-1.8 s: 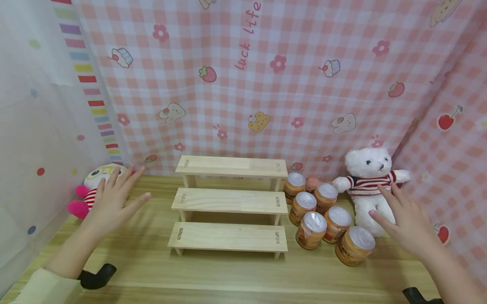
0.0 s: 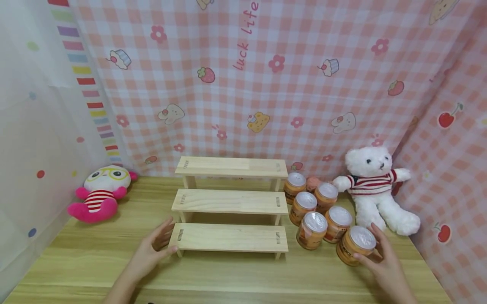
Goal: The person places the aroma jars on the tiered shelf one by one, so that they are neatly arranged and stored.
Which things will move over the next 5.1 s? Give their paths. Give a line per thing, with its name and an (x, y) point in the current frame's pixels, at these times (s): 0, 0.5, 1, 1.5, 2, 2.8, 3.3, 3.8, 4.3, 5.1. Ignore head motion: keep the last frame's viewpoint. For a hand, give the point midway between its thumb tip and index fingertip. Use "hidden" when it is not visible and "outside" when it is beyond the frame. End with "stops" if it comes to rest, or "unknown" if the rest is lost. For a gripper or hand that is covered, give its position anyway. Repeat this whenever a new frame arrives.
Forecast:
orange aroma jar with silver lid: (355, 246) (356, 245) (358, 245) (366, 237) (367, 222) (321, 202) (291, 193) (272, 179) (252, 164) (229, 152)
right hand: (357, 234) (354, 235) (357, 234) (364, 226) (364, 212) (319, 192) (290, 183) (271, 170) (250, 156) (228, 143)

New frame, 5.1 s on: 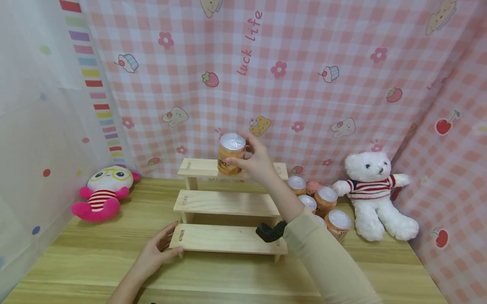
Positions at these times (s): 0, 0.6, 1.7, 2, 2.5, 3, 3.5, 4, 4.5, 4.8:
orange aroma jar with silver lid: (231, 154) (221, 154) (217, 155) stops
right hand: (230, 145) (218, 144) (221, 146) (229, 153) (247, 171) (268, 185) (296, 198) (321, 212) (331, 216) (332, 217)

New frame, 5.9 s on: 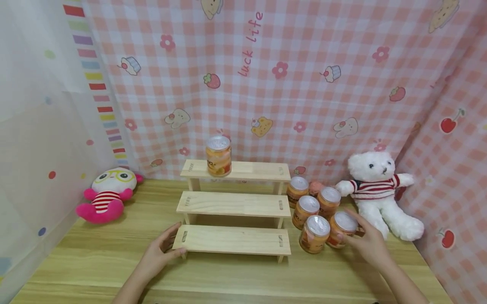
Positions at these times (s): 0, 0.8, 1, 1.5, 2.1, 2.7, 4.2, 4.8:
orange aroma jar with silver lid: (342, 230) (349, 218) (349, 215) (333, 201) (298, 178) (270, 158) (251, 155) (251, 156)
right hand: (336, 218) (344, 209) (344, 205) (329, 192) (295, 170) (267, 149) (248, 144) (249, 143)

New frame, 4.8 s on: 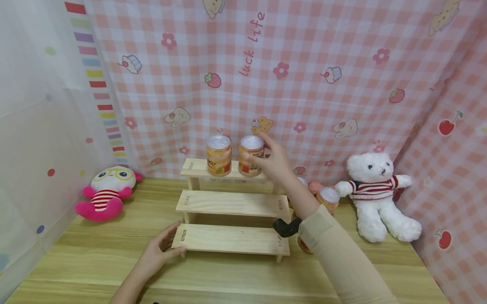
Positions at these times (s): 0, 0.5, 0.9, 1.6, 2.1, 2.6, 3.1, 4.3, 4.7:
orange aroma jar with silver lid: (304, 245) (304, 245) (304, 245) (304, 245) (304, 245) (313, 234) (313, 231) (284, 200) (255, 193)
right hand: (249, 143) (267, 152) (281, 170) (306, 203) (314, 219) (312, 222) (313, 221) (284, 188) (253, 182)

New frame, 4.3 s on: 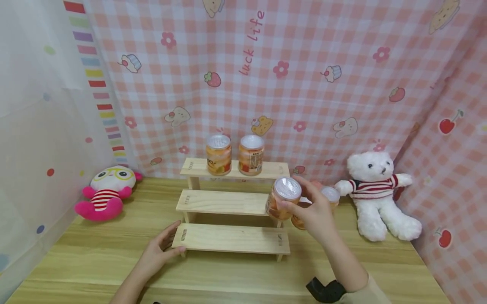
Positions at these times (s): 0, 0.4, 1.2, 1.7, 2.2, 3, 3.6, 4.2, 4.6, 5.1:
orange aroma jar with silver lid: (284, 199) (255, 192) (219, 187) stops
orange aroma jar with silver lid: (300, 220) (300, 220) (300, 220) (300, 220) (300, 220) (300, 220) (300, 220) (300, 220) (307, 214) (309, 214)
right hand: (284, 187) (253, 181) (218, 176) (217, 178) (218, 179) (253, 193) (296, 200) (308, 203) stops

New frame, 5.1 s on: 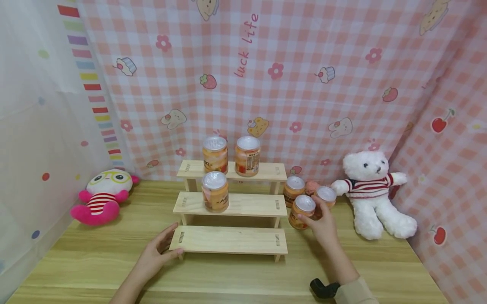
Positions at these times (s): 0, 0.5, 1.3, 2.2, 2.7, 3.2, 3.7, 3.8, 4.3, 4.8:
orange aroma jar with silver lid: (302, 212) (303, 214) (308, 208) (293, 198) (271, 193) (254, 194) (249, 193) stops
right hand: (302, 203) (302, 204) (308, 199) (293, 188) (272, 183) (254, 183) (248, 181) (248, 181) (250, 181) (268, 188)

